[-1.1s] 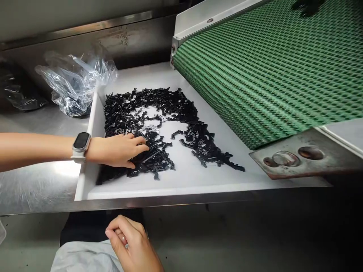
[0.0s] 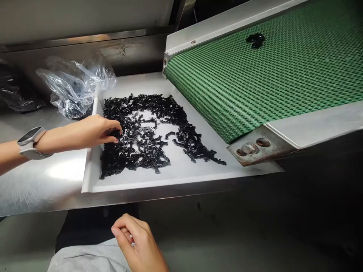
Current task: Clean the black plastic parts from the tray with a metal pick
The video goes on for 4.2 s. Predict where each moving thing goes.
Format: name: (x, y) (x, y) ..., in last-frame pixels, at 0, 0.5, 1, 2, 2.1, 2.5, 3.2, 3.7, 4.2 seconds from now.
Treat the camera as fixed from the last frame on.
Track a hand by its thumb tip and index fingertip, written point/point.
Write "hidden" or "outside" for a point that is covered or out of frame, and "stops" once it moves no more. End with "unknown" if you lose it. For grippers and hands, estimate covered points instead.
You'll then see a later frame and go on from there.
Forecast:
curved black plastic parts: (114, 134) (63, 147) (66, 211) (68, 221) (66, 221) (60, 223) (60, 222) (66, 218) (68, 204)
thin metal pick: hidden hidden (89, 232) (86, 219) (83, 218) (82, 219) (78, 220) (81, 219) (83, 219)
left hand: (115, 140)/(117, 135) (69, 152)/(68, 147) (68, 215)/(69, 204) (68, 208)/(73, 206) (67, 207)/(74, 204) (63, 210)/(69, 202) (61, 210)/(70, 214) (65, 217)/(78, 230) (59, 204)/(67, 216)
right hand: (112, 227)/(111, 237) (104, 232)/(103, 239) (72, 223)/(69, 216) (72, 217)/(64, 214) (69, 217)/(63, 214) (61, 220)/(58, 218) (62, 222)/(56, 220) (65, 216)/(53, 209) (86, 213)/(69, 208)

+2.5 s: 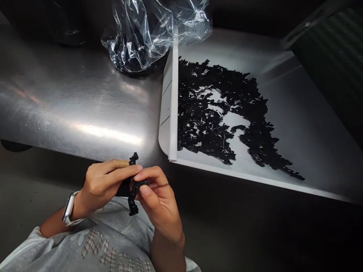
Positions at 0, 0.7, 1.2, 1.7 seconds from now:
curved black plastic parts: (133, 185) (136, 185) (139, 183) (140, 170)
thin metal pick: (168, 192) (171, 194) (187, 198) (208, 203)
left hand: (124, 171)/(142, 168) (130, 172)/(139, 179) (139, 181)/(143, 194) (134, 167)/(135, 180)
right hand: (141, 184)/(135, 181) (143, 187)/(138, 184) (140, 181)/(133, 172) (202, 195)/(170, 181)

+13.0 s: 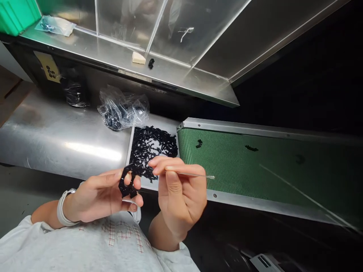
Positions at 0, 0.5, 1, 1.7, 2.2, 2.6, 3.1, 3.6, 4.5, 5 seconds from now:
curved black plastic parts: (128, 180) (126, 171) (127, 170) (125, 171) (125, 173) (125, 165) (130, 163) (136, 176) (132, 157) (129, 162)
thin metal pick: (181, 173) (145, 156) (152, 157) (142, 158) (144, 158) (141, 153) (154, 149) (170, 159) (152, 144) (150, 153)
left hand: (123, 171)/(127, 184) (123, 162)/(125, 174) (122, 162)/(121, 174) (122, 164)/(122, 177) (122, 165)/(122, 179) (126, 159)/(128, 169) (132, 154)/(132, 173) (143, 159)/(129, 192) (134, 145)/(128, 166) (129, 150)/(122, 172)
right hand: (170, 170)/(167, 176) (136, 159)/(134, 164) (139, 166)/(137, 158) (136, 161)/(124, 165) (130, 163)/(132, 168) (127, 156)/(131, 159) (138, 149)/(140, 160) (151, 157)/(147, 171) (146, 140)/(135, 147) (144, 148)/(139, 160)

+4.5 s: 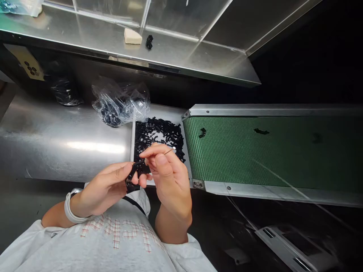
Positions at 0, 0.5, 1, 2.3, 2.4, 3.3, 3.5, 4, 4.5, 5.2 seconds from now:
curved black plastic parts: (136, 174) (133, 183) (133, 191) (142, 167) (143, 166) (138, 170) (137, 171) (141, 171) (139, 174) (139, 201)
thin metal pick: (160, 155) (159, 171) (166, 178) (166, 176) (167, 175) (158, 182) (157, 182) (161, 183) (164, 188) (183, 213)
left hand: (137, 160)/(132, 185) (132, 169)/(125, 194) (131, 177)/(125, 201) (130, 165)/(130, 162) (133, 172)/(134, 168) (142, 169)/(131, 171) (134, 165)/(127, 171) (132, 174)/(138, 179) (130, 182)/(135, 184) (126, 218)/(137, 222)
right hand: (152, 151)/(139, 158) (151, 168)/(146, 178) (146, 176)/(149, 183) (159, 154)/(149, 160) (159, 154)/(149, 160) (155, 161)/(144, 166) (153, 161)/(143, 167) (157, 158)/(147, 163) (157, 161)/(144, 168) (166, 180)/(151, 195)

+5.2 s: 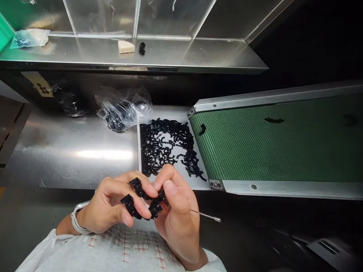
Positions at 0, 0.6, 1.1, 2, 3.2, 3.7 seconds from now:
curved black plastic parts: (143, 200) (138, 202) (129, 185) (128, 164) (138, 92) hidden
thin metal pick: (190, 210) (181, 209) (164, 197) hidden hidden hidden
left hand: (130, 216)/(144, 224) (128, 228)/(142, 215) (118, 194)/(133, 191) (122, 158)/(133, 168) (144, 95)/(141, 91) (127, 106)/(127, 106)
right hand: (168, 175)/(157, 194) (158, 177)/(153, 196) (145, 170)/(145, 188) (132, 158)/(128, 169) (159, 166)/(153, 171) (157, 163)/(159, 162)

